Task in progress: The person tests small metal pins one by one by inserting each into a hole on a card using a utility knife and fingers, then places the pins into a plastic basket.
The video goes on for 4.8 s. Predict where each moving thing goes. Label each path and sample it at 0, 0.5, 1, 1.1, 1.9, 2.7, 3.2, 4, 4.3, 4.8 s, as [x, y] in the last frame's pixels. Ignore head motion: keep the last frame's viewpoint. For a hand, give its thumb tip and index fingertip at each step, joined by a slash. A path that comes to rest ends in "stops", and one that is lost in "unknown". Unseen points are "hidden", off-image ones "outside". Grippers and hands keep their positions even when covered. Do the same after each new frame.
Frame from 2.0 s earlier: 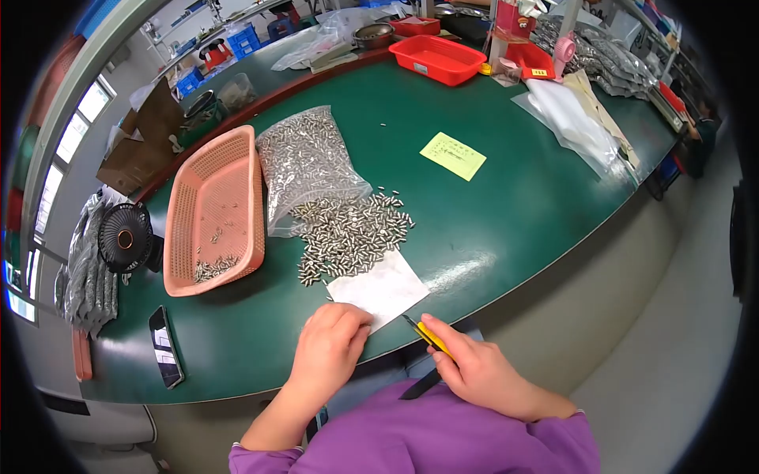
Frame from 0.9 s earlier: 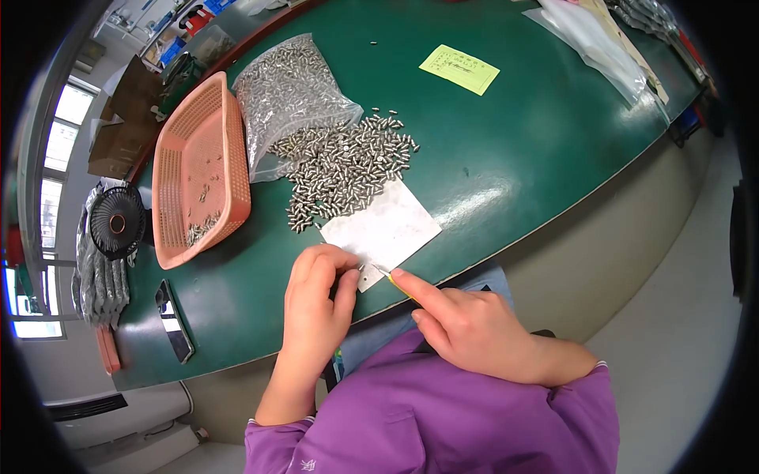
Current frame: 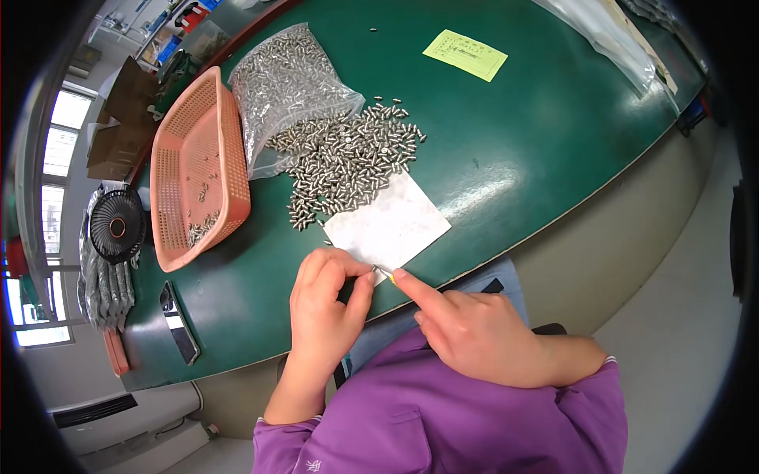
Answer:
yellow utility knife: [394, 280] [388, 273] [445, 285] [443, 289] [421, 285] [386, 272] [386, 272] [426, 289] [422, 292] [406, 287]
small metal pin: [326, 243] [326, 243] [326, 243] [326, 243] hidden [374, 267] [374, 266] hidden hidden hidden
small metal pin: [320, 223] [320, 223] [320, 223] [320, 223] [320, 223] [320, 223] [320, 223] [320, 223] [319, 227] [373, 269]
left hand: [368, 278]/[361, 275] [368, 275]/[362, 273] [189, 226]/[177, 217] [192, 229]/[178, 216] [368, 275]/[366, 268] [367, 275]/[359, 270] [368, 276]/[360, 271] [207, 227]/[193, 209] [313, 238]/[310, 226] [366, 278]/[359, 272]
right hand: [425, 321]/[404, 273] [431, 319]/[400, 274] [448, 305]/[431, 252] [447, 307]/[430, 256] [433, 311]/[418, 260] [424, 319]/[399, 268] [426, 317]/[399, 269] [433, 308]/[411, 260] [432, 310]/[409, 263] [427, 315]/[403, 267]

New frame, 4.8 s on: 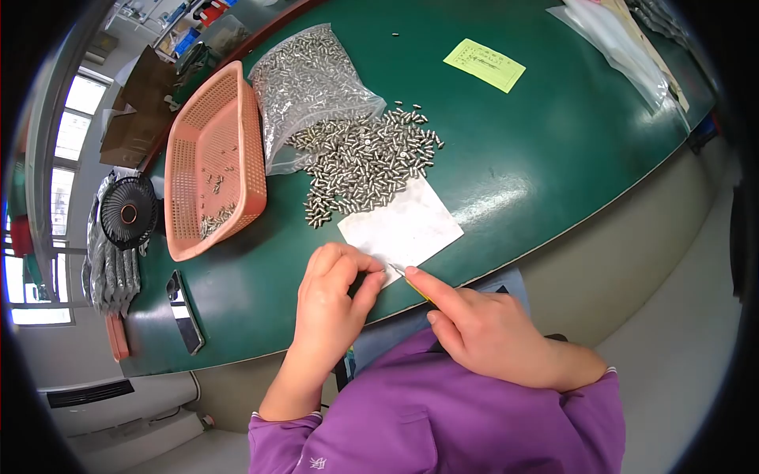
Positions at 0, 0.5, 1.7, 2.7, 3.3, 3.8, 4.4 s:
yellow utility knife: [417, 289] [397, 276] [431, 293] [425, 292] [425, 286] [402, 270] [395, 271]
small metal pin: [385, 270] [385, 272] [275, 244] hidden hidden hidden hidden
left hand: [378, 278]/[372, 272] [380, 278]/[372, 273] [264, 244]/[268, 237] [341, 249]/[342, 238] [382, 274]/[384, 265] [378, 273]/[373, 264] [377, 276]/[371, 266]

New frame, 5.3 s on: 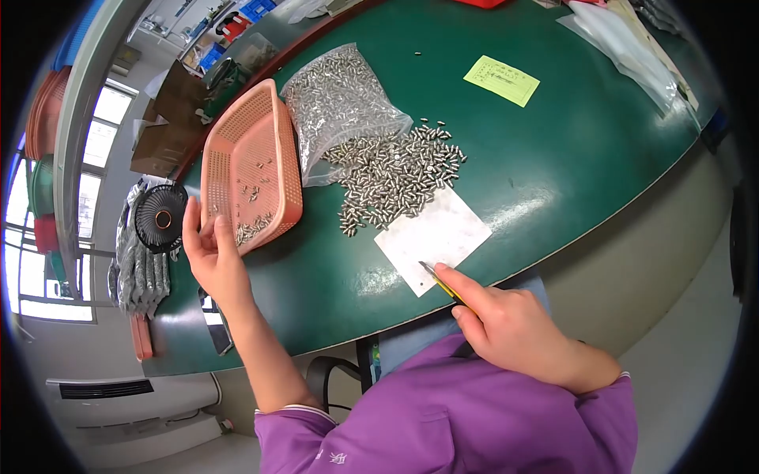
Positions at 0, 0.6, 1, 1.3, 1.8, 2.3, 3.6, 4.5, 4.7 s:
yellow utility knife: [445, 287] [444, 287] [426, 274] [421, 272] [424, 273] [437, 288] [436, 288] [422, 277] [421, 278]
small metal pin: hidden [376, 227] [410, 270] [410, 270] [396, 266] [275, 228] hidden hidden hidden
small metal pin: hidden hidden hidden hidden hidden hidden [375, 223] [411, 274] [411, 274]
left hand: [225, 218]/[210, 204] [370, 235]/[366, 228] [404, 276]/[398, 274] [403, 276]/[399, 273] [393, 271]/[388, 265] [274, 230]/[271, 223] [369, 228]/[363, 224] [406, 279]/[398, 279] [406, 280]/[399, 278]
right hand: [460, 312]/[444, 265] [459, 314]/[445, 267] [458, 318]/[438, 273] [456, 318]/[436, 272] [461, 316]/[436, 273] [455, 312]/[437, 269] [455, 314]/[436, 270] [458, 319]/[435, 276] [460, 321]/[432, 280]

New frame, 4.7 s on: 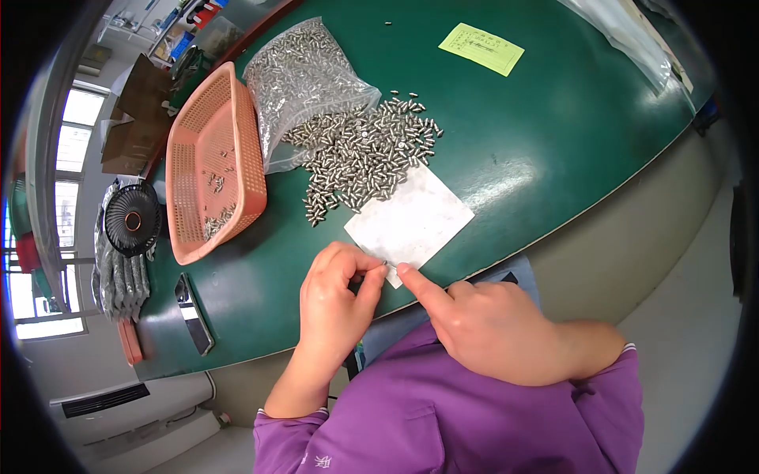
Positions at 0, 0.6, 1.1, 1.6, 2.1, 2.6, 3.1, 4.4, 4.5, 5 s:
yellow utility knife: [395, 269] [412, 282] [413, 282] [421, 281] [421, 280] [401, 265] [417, 281] [415, 280] [415, 283] [400, 271]
small metal pin: hidden hidden [319, 223] [386, 262] [386, 262] [387, 262] [344, 256] hidden hidden hidden
small metal pin: hidden hidden hidden hidden hidden hidden hidden [359, 259] [381, 269] [389, 266]
left hand: [380, 270]/[372, 270] [257, 235]/[253, 228] [317, 230]/[306, 227] [380, 265]/[374, 257] [376, 267]/[373, 260] [377, 268]/[374, 261] [346, 261]/[342, 252] [351, 263]/[345, 258] [371, 272]/[364, 267] [383, 272]/[373, 273]
right hand: [441, 315]/[408, 272] [437, 310]/[411, 267] [437, 309]/[413, 265] [442, 312]/[424, 262] [442, 310]/[425, 261] [441, 313]/[414, 266] [438, 309]/[416, 262] [438, 310]/[417, 262] [438, 311]/[416, 263] [442, 316]/[415, 271]

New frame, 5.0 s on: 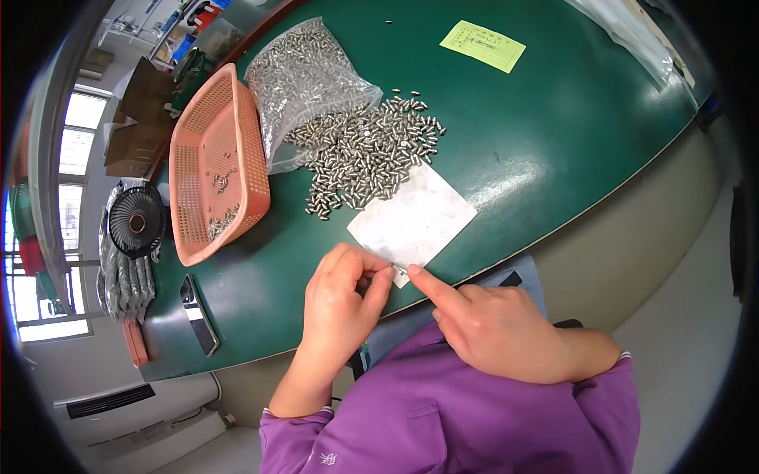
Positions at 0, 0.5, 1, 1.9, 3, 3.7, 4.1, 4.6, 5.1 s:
yellow utility knife: [404, 270] [404, 270] [404, 269] [417, 285] [403, 274] [404, 273] [416, 288] [413, 289] [420, 283]
small metal pin: hidden hidden hidden hidden [393, 272] [369, 269] [301, 263] hidden hidden
left hand: [387, 272]/[376, 272] [388, 272]/[376, 274] [382, 270]/[374, 269] [282, 226]/[278, 213] [390, 279]/[378, 277] [372, 271]/[359, 272] [287, 261]/[286, 258] [317, 236]/[313, 225] [380, 275]/[369, 272]

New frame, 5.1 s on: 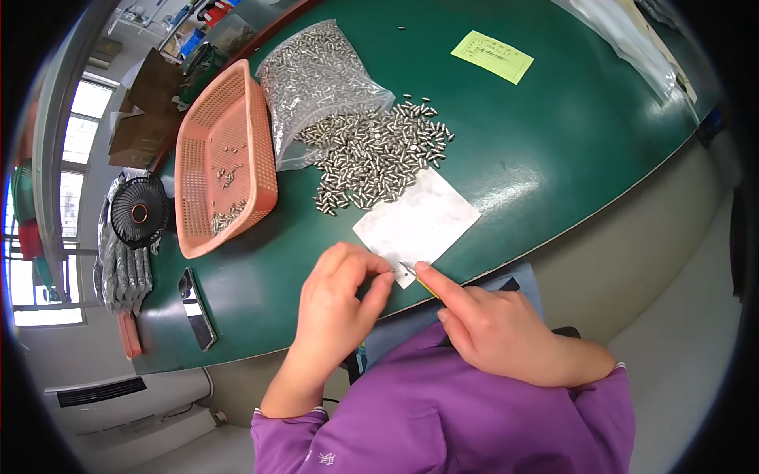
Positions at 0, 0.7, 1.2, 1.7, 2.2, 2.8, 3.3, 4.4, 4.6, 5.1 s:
yellow utility knife: [425, 283] [408, 274] [422, 286] [425, 288] [428, 291] [408, 274] [405, 274] [417, 284] [415, 280] [409, 272]
small metal pin: [393, 271] [400, 271] [357, 268] [196, 211] hidden hidden hidden hidden hidden hidden
small metal pin: hidden hidden hidden hidden hidden hidden hidden hidden [327, 212] [394, 269]
left hand: [384, 274]/[375, 271] [394, 277]/[384, 276] [352, 272]/[354, 264] [198, 219]/[191, 211] [322, 222]/[322, 213] [389, 277]/[381, 274] [389, 277]/[382, 273] [323, 223]/[317, 213] [323, 221]/[317, 215] [388, 278]/[379, 276]

